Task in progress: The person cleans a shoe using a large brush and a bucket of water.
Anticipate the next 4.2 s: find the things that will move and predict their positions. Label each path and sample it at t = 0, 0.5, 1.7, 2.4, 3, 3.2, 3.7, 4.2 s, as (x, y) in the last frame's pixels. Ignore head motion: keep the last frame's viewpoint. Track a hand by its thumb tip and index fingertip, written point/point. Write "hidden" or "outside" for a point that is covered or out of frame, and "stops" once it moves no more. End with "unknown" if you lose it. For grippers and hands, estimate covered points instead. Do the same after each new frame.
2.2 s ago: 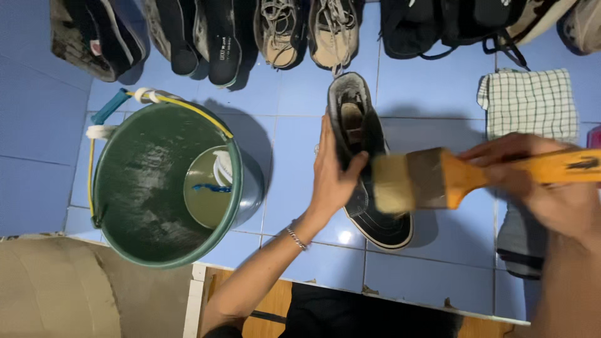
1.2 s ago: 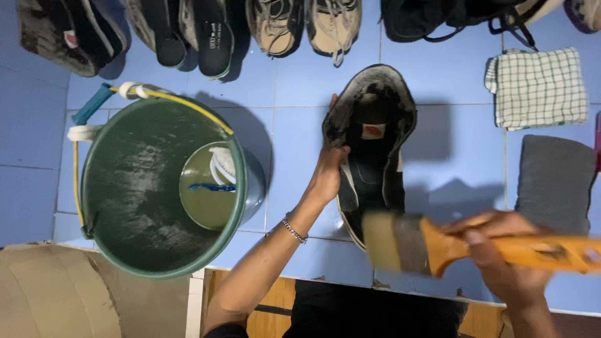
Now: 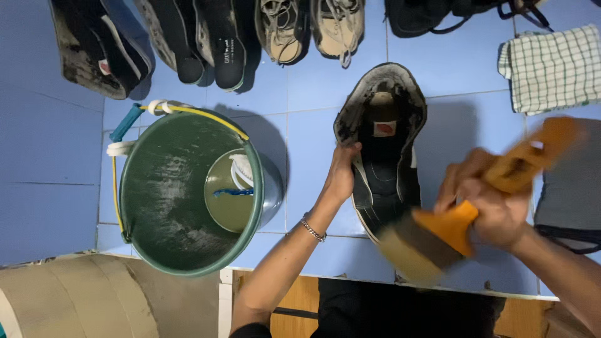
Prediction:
large orange-handled paintbrush: (470, 212) (478, 228) (473, 240) (464, 219) (458, 249) (494, 246) (481, 224) (469, 235)
left hand: (358, 149)/(367, 138) (356, 147)/(358, 140) (365, 146)/(368, 118) (362, 146)/(371, 134) (361, 147)/(360, 149) (361, 144)/(371, 124) (386, 144)/(387, 116) (388, 146)/(382, 138)
right hand: (469, 200)/(464, 209) (492, 230)/(472, 225) (507, 227)/(487, 235) (484, 232)/(475, 231) (498, 254)/(471, 249) (530, 227)/(520, 235) (519, 183)/(487, 199) (495, 189)/(470, 206)

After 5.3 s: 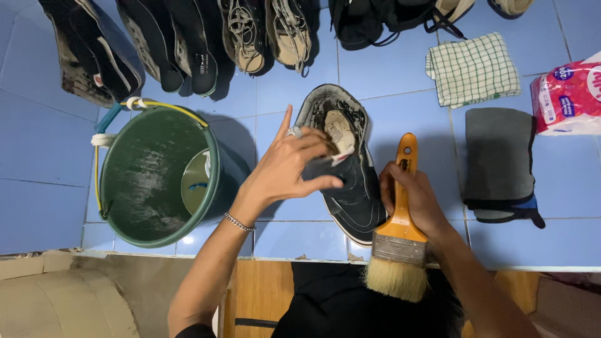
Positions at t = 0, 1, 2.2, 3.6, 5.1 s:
black high-top sneaker: (344, 167) (336, 198) (317, 200) (310, 208) (311, 206)
large orange-handled paintbrush: (401, 216) (419, 230) (418, 173) (421, 140) (369, 196)
left hand: (344, 189)/(330, 164) (337, 213)/(309, 208) (295, 215)/(312, 203) (292, 209)/(301, 185) (279, 205)/(299, 191)
right hand: (394, 167)/(382, 191) (424, 179)/(409, 203) (439, 123)/(422, 145) (442, 126)/(451, 127) (360, 210)/(364, 202)

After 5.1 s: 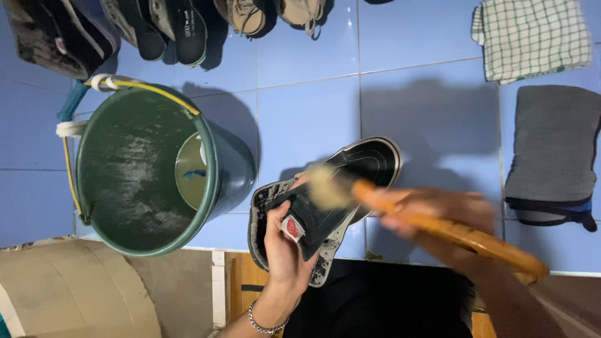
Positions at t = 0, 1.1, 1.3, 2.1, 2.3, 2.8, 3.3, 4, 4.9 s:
large orange-handled paintbrush: (404, 212) (410, 214) (438, 205) (394, 237) (417, 200) (389, 194) (388, 203) (434, 201) (424, 244)
left hand: (287, 207)/(310, 187) (283, 203)/(309, 180) (281, 203)/(308, 182) (244, 208)/(309, 181) (250, 210)/(311, 178) (256, 205)/(302, 187) (259, 205)/(305, 182) (258, 210)/(310, 177) (261, 211)/(310, 179)
right hand: (392, 229)/(397, 220) (418, 247)/(399, 239) (440, 241)/(415, 219) (398, 239)/(417, 236) (404, 199)/(421, 194) (378, 195)/(402, 190) (375, 203)/(401, 199) (422, 209)/(445, 212) (410, 244)/(428, 246)

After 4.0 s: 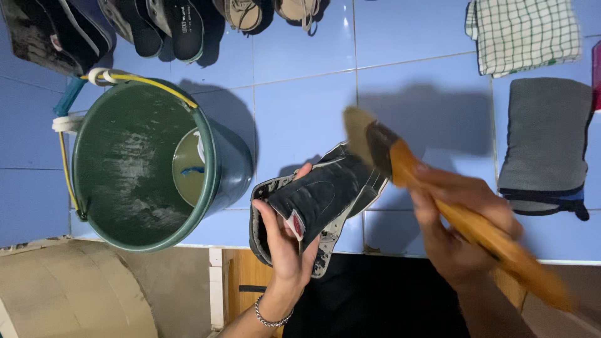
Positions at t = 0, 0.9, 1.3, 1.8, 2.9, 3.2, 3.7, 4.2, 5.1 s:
large orange-handled paintbrush: (430, 191) (420, 233) (398, 229) (392, 249) (436, 229) (414, 223) (389, 224) (441, 236) (394, 239)
left hand: (256, 204)/(308, 171) (260, 204)/(307, 173) (260, 204)/(307, 174) (257, 204)/(307, 175) (265, 203)/(308, 175) (267, 200)/(311, 174) (266, 201)/(310, 176) (273, 208)/(312, 180) (279, 213)/(313, 192)
right hand: (418, 199)/(440, 201) (406, 234)/(425, 235) (395, 240)/(407, 229) (387, 255)/(401, 250) (448, 235)/(467, 228) (405, 227)/(419, 219) (396, 219)/(408, 216) (448, 240)/(498, 242) (400, 240)/(426, 234)

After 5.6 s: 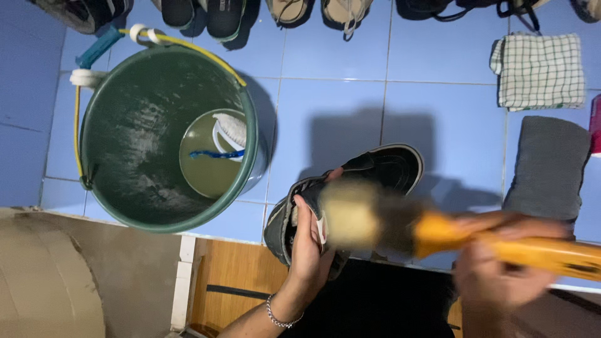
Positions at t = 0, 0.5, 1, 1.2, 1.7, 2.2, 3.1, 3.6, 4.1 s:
large orange-handled paintbrush: (465, 238) (495, 199) (455, 195) (462, 207) (485, 190) (471, 193) (479, 204) (474, 194) (462, 220)
left hand: (298, 201)/(338, 184) (296, 198)/(340, 175) (304, 198)/(340, 183) (309, 206)/(330, 192) (298, 197)/(340, 176) (296, 200)/(338, 176) (313, 216)/(328, 193) (315, 209)/(332, 196) (313, 206)/(332, 193)
right hand: (477, 241)/(506, 243) (493, 203)/(529, 212) (452, 190)/(478, 190) (476, 203)/(500, 197) (474, 189)/(509, 196) (470, 188)/(498, 190) (486, 217)/(524, 210) (487, 221)/(509, 213) (517, 276)/(493, 265)

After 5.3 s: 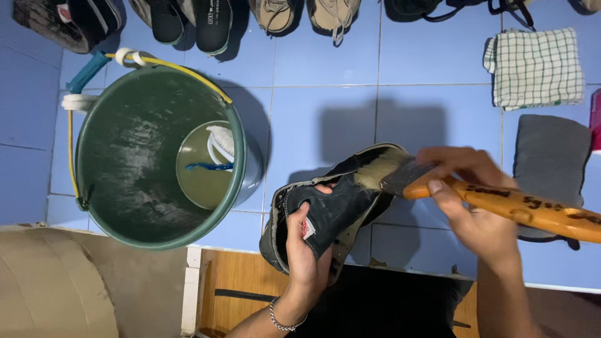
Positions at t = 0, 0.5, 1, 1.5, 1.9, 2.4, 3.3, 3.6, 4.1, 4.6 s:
large orange-handled paintbrush: (455, 190) (458, 216) (453, 226) (455, 220) (455, 220) (461, 209) (470, 214) (421, 244) (424, 262) (426, 250)
left hand: (305, 210)/(328, 198) (308, 209)/(330, 197) (307, 209)/(330, 197) (309, 208)/(332, 197) (307, 208)/(332, 203) (305, 212)/(334, 211) (288, 206)/(332, 192) (283, 209)/(329, 185) (277, 211)/(333, 189) (279, 212)/(331, 189)
right hand: (433, 183)/(440, 178) (402, 209)/(413, 180) (395, 224)/(396, 202) (397, 220)/(399, 201) (398, 221)/(397, 204) (423, 205)/(414, 189) (425, 193)/(433, 174) (374, 246)/(372, 213) (383, 262)/(371, 239) (380, 247)/(368, 224)

